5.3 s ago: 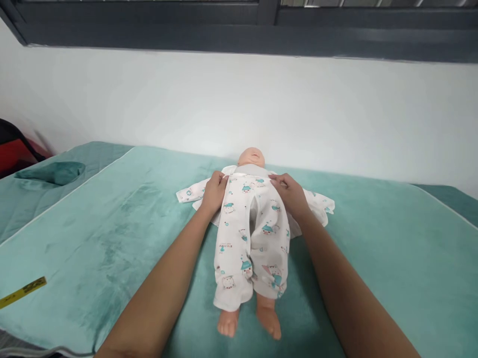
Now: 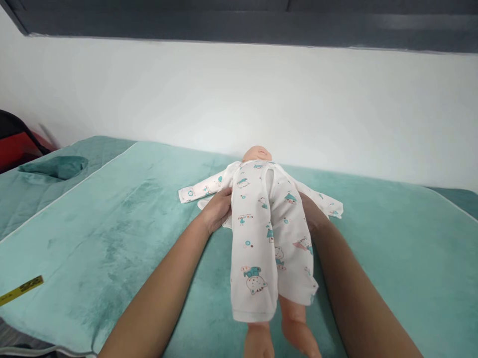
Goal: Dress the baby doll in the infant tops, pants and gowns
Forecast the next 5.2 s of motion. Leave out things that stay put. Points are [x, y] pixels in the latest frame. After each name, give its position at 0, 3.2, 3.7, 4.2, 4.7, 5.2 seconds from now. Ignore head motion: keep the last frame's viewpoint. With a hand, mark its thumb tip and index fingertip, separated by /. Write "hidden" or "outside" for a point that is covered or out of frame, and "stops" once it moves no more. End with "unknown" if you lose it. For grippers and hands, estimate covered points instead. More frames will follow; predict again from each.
baby doll: [266, 199] [260, 198] [258, 198] [257, 201] [255, 207] [255, 207]
white printed baby pants: [270, 237] [261, 235] [256, 232] [255, 231] [251, 239] [248, 243]
left hand: [249, 201]/[250, 193] [247, 192]/[247, 185] [232, 188]/[233, 183] [240, 186]/[235, 174] [221, 265]/[230, 242] [213, 309]/[220, 310]

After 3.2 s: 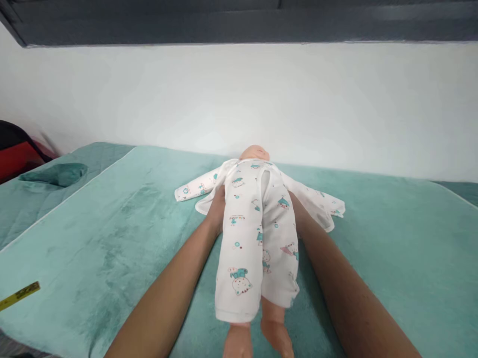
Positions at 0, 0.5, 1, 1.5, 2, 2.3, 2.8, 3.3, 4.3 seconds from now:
baby doll: [258, 199] [256, 199] [256, 202] [254, 208] stops
white printed baby pants: [259, 237] [255, 233] [254, 233] [248, 241] [245, 246] [241, 258] [245, 256] [250, 248] [256, 250]
left hand: [243, 193]/[244, 186] [229, 189]/[230, 184] [237, 188]/[232, 175] [219, 269]/[228, 245] [211, 316]/[218, 317] [206, 331]/[207, 335] [229, 349]/[224, 306] [259, 349]/[262, 309] [276, 349]/[269, 311]

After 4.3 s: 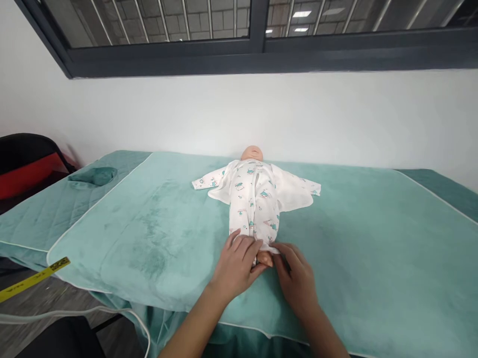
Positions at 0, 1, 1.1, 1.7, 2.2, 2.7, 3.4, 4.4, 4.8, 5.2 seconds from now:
left hand: [268, 266]/[264, 245] [264, 264]/[261, 261] [264, 264]/[261, 260] [264, 263]/[259, 262] [258, 263]/[262, 257] [259, 263]/[260, 263] [255, 271]/[259, 263] [240, 208]/[240, 194] [243, 210]/[241, 194] [242, 209]/[242, 199]
right hand: [275, 255]/[269, 248] [277, 264]/[264, 256] [276, 264]/[264, 256] [272, 265]/[268, 263] [267, 273]/[263, 274] [272, 270]/[272, 267] [283, 245]/[284, 253] [261, 213]/[257, 211] stops

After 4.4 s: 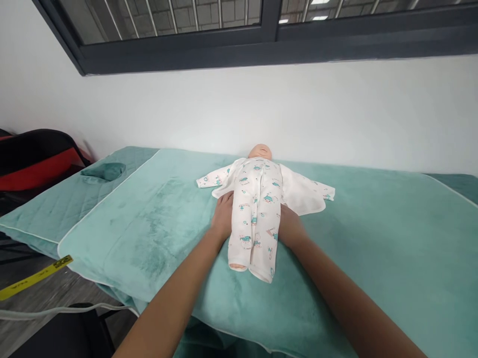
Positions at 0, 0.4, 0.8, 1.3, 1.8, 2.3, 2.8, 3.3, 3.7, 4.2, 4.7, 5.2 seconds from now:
white printed baby pants: [255, 219] [257, 218] [256, 218] [254, 230] stops
white printed long-sleeved baby top: [262, 183] [264, 183] [264, 183] [263, 187] [261, 189] [257, 186] [255, 189] [255, 190] [253, 191] [254, 188] stops
left hand: [245, 210]/[246, 196] [247, 212]/[247, 195] [246, 211]/[247, 200] [231, 215]/[234, 215] [213, 194]/[209, 193] [211, 194]/[209, 194] [209, 192]/[208, 188] [208, 192]/[207, 187] [206, 190]/[205, 186] [224, 195]/[227, 186] [238, 201]/[248, 191] [246, 207]/[252, 204]
right hand: [267, 217]/[262, 214] [268, 218]/[263, 213] [268, 220]/[263, 216] [286, 225]/[273, 227] [313, 208]/[315, 203] [277, 179]/[276, 182] [248, 166]/[250, 164] [243, 166]/[246, 164] [237, 173]/[241, 171] [244, 168]/[233, 163] [250, 162]/[243, 161] [263, 166]/[263, 166]

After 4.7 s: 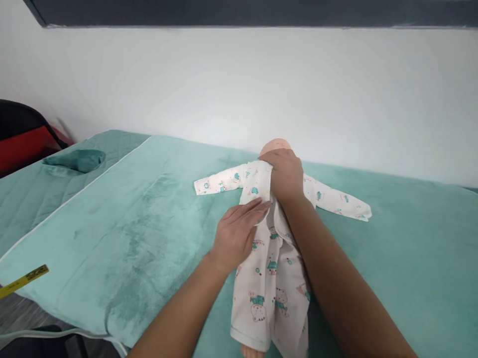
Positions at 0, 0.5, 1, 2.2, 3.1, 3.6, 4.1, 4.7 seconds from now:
left hand: [254, 223]/[271, 212] [267, 235]/[278, 233] [260, 185]/[263, 192] [281, 157]/[282, 159] [279, 159]/[281, 159] [278, 163]/[282, 157] [277, 161]/[276, 154] [278, 164]/[281, 155]
right hand: [268, 165]/[258, 163] [285, 172]/[284, 170] [286, 169]/[287, 173] [289, 162]/[284, 163] [284, 165]/[280, 163] [282, 166]/[279, 166] [283, 163]/[282, 165] [281, 166]/[282, 159]

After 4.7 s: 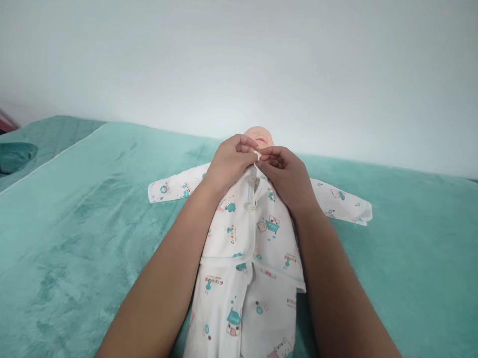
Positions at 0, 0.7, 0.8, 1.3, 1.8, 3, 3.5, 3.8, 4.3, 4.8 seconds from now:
left hand: [255, 161]/[258, 149] [248, 157]/[261, 157] [247, 156]/[261, 159] [246, 160]/[257, 160] [243, 159]/[256, 156] [250, 181]/[248, 185] [254, 175]/[256, 179] [254, 175]/[255, 176] [253, 177]/[253, 178] [251, 180]/[251, 179]
right hand: [258, 164]/[261, 155] [267, 164]/[266, 155] [267, 164]/[266, 155] [268, 163]/[265, 157] [267, 163]/[266, 157] [259, 177]/[260, 185] [257, 179]/[260, 182] [257, 181]/[260, 183] [259, 187]/[259, 176] [256, 188]/[258, 177]

